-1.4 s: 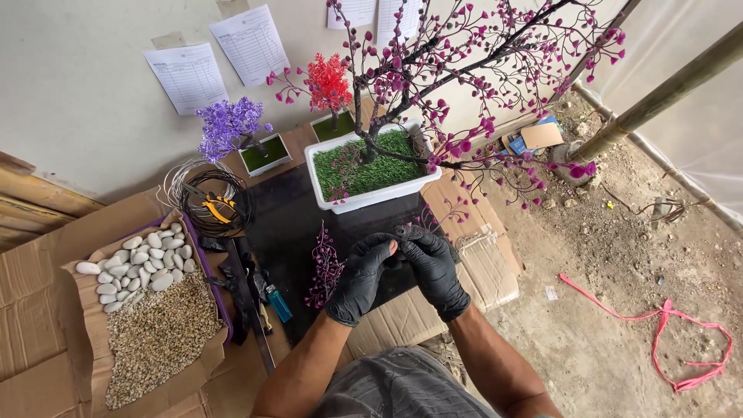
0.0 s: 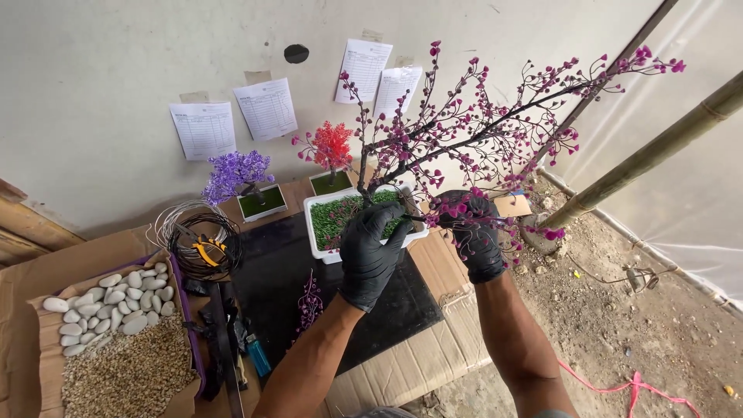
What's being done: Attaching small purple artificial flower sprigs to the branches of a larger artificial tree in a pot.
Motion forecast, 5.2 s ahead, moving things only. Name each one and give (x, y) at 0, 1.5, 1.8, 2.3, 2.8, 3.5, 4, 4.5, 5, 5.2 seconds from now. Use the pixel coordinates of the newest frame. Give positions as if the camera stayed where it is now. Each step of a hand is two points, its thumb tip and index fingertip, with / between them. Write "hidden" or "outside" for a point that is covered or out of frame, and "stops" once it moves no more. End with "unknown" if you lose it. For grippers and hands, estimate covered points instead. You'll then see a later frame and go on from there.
small purple flower sprig: (457, 221) (450, 211) (449, 214) (451, 218) (450, 215) (446, 211) (445, 206) (437, 204) stops
left hand: (410, 220)/(403, 206) (413, 216)/(414, 210) (416, 216)/(419, 210) (414, 220)/(416, 215) (411, 215)/(414, 213) (416, 218)/(412, 207) (415, 216)/(412, 198) (414, 217)/(419, 205) (412, 222)/(417, 208) (388, 246)/(390, 230)
right hand: (460, 208)/(466, 199) (430, 233)/(431, 190) (428, 239)/(430, 196) (429, 236)/(435, 193) (429, 233)/(414, 198) (415, 214)/(429, 191) (408, 215)/(423, 193) (442, 220)/(451, 213) (451, 248)/(451, 250) (432, 272)/(424, 266)

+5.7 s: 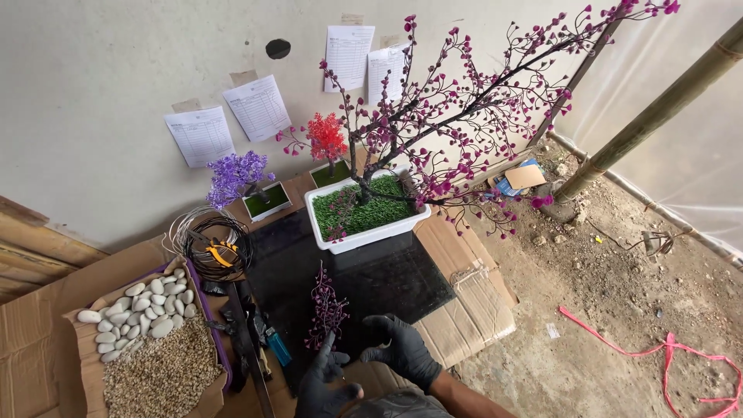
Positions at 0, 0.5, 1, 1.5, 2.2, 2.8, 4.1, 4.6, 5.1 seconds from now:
small purple flower sprig: hidden hidden (327, 293) (329, 295) (335, 279) (330, 289) (412, 296) (421, 315) (449, 285)
small purple flower sprig: (325, 313) (325, 313) (325, 313) (317, 307) (317, 307) (312, 319) (325, 282) stops
left hand: (365, 385)/(328, 335) (353, 349)/(339, 326) (344, 352)/(331, 327) (314, 325)/(310, 301) (321, 303)/(311, 288) (301, 278)/(300, 267) (376, 304)/(378, 295) (391, 283)/(394, 279) (395, 246)/(400, 247)
right hand: (361, 355)/(366, 320) (342, 324)/(351, 317) (341, 306)/(329, 272) (341, 304)/(329, 277) (358, 281)/(359, 281) (352, 301)/(353, 300) (383, 303)/(383, 299) (393, 290)/(399, 275) (407, 251)/(413, 247)

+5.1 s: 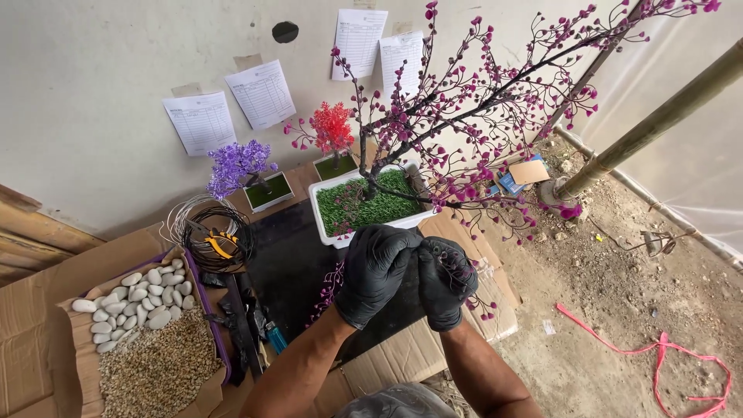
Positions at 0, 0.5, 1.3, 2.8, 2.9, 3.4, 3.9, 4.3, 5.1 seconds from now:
small purple flower sprig: (464, 282) (467, 257) (464, 250) (429, 254) (429, 255) (437, 254) (422, 253) (423, 253) (431, 256)
left hand: (411, 240)/(417, 242) (414, 194)/(411, 187) (413, 194)/(414, 190) (415, 195)/(420, 192) (417, 197)/(419, 194) (422, 199)/(423, 194) (423, 194)/(424, 188) (420, 194)/(419, 188) (419, 194)/(418, 190)
right hand: (419, 245)/(426, 241) (422, 209)/(422, 210) (421, 215)/(422, 213) (418, 208)/(427, 206) (418, 211)/(427, 209) (419, 232)/(432, 231) (427, 248)/(433, 246) (433, 207)/(431, 207) (410, 186)/(413, 174)

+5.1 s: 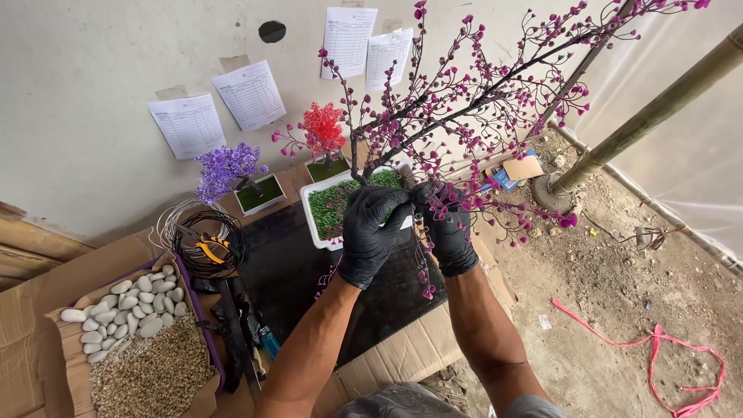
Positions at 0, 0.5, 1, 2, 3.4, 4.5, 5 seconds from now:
small purple flower sprig: hidden hidden hidden hidden (331, 271) (301, 276) (298, 279)
small purple flower sprig: (324, 281) (324, 281) (324, 281) (324, 281) (327, 306) (316, 286) (315, 286)
left hand: (409, 200)/(408, 197) (409, 202)/(410, 193) (409, 202)/(408, 191) (410, 209)/(407, 189) (331, 330)/(323, 314) (315, 299)/(313, 298) (314, 294)/(311, 292)
right hand: (399, 192)/(403, 179) (409, 187)/(417, 183) (417, 210)/(421, 202) (431, 241)/(424, 247) (353, 271)/(363, 269) (332, 301)/(334, 303) (330, 303)/(333, 296)

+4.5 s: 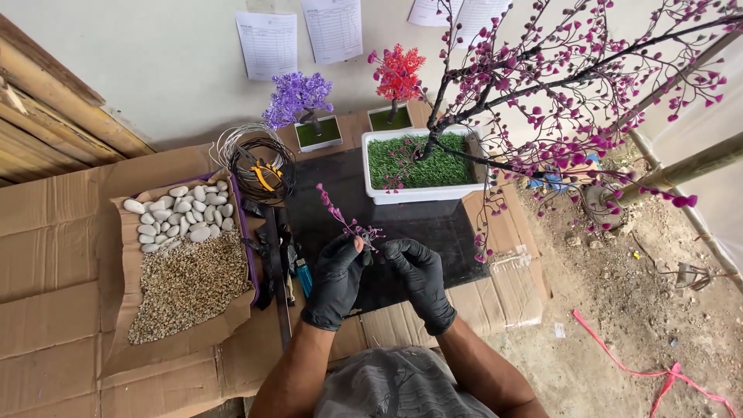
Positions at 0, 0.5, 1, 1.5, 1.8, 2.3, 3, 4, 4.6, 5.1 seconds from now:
small purple flower sprig: (346, 221) (343, 222) (341, 227) (360, 243) (358, 236) (335, 230) (345, 231) (345, 232) (384, 229) (400, 221)
small purple flower sprig: (360, 232) (358, 233) (358, 236) (349, 243) (349, 245) (354, 236) (353, 239) (355, 237) (348, 246) (355, 244)
left hand: (358, 243)/(357, 242) (357, 240)/(353, 237) (377, 249)/(372, 245) (382, 255)/(385, 248) (388, 258)/(390, 252) (366, 247)/(366, 240) (382, 246)/(379, 238) (377, 250)/(377, 247) (415, 254)/(411, 243) (410, 253)/(409, 256)
right hand: (380, 247)/(380, 250) (376, 250)/(380, 244) (379, 246)/(382, 250) (390, 250)/(393, 257) (391, 262)/(392, 266) (380, 255)/(385, 247) (379, 250)/(387, 235) (385, 251)/(384, 245) (411, 245)/(414, 246) (424, 254)/(426, 249)

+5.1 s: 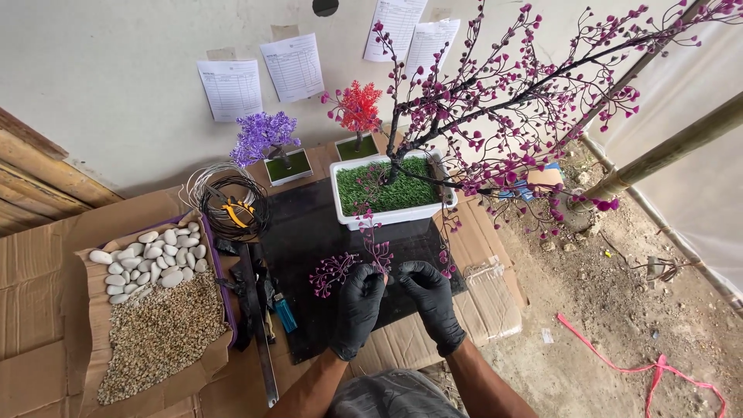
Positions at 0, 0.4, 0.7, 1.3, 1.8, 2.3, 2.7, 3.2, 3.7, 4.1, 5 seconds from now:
small purple flower sprig: (374, 246) (397, 244) (388, 273) (372, 287) (364, 292) (372, 184) (384, 166) (391, 165) (393, 163) (394, 162) (403, 163)
left hand: (385, 277)/(384, 280) (395, 279)/(395, 278) (399, 307)/(398, 304) (399, 321)/(401, 324) (394, 305)/(396, 301) (413, 195)/(402, 189) (424, 180)/(418, 171) (417, 177)/(414, 171) (424, 177)/(418, 170) (426, 176)/(420, 168) (426, 173)/(422, 175)
right hand: (400, 276)/(401, 271) (410, 279)/(408, 276) (416, 278)/(409, 289) (385, 304)/(387, 313) (413, 283)/(414, 278) (419, 209)/(429, 210) (416, 179)/(426, 173) (414, 180)/(425, 172) (416, 179)/(427, 173) (416, 182)/(423, 181) (420, 185)/(425, 181)

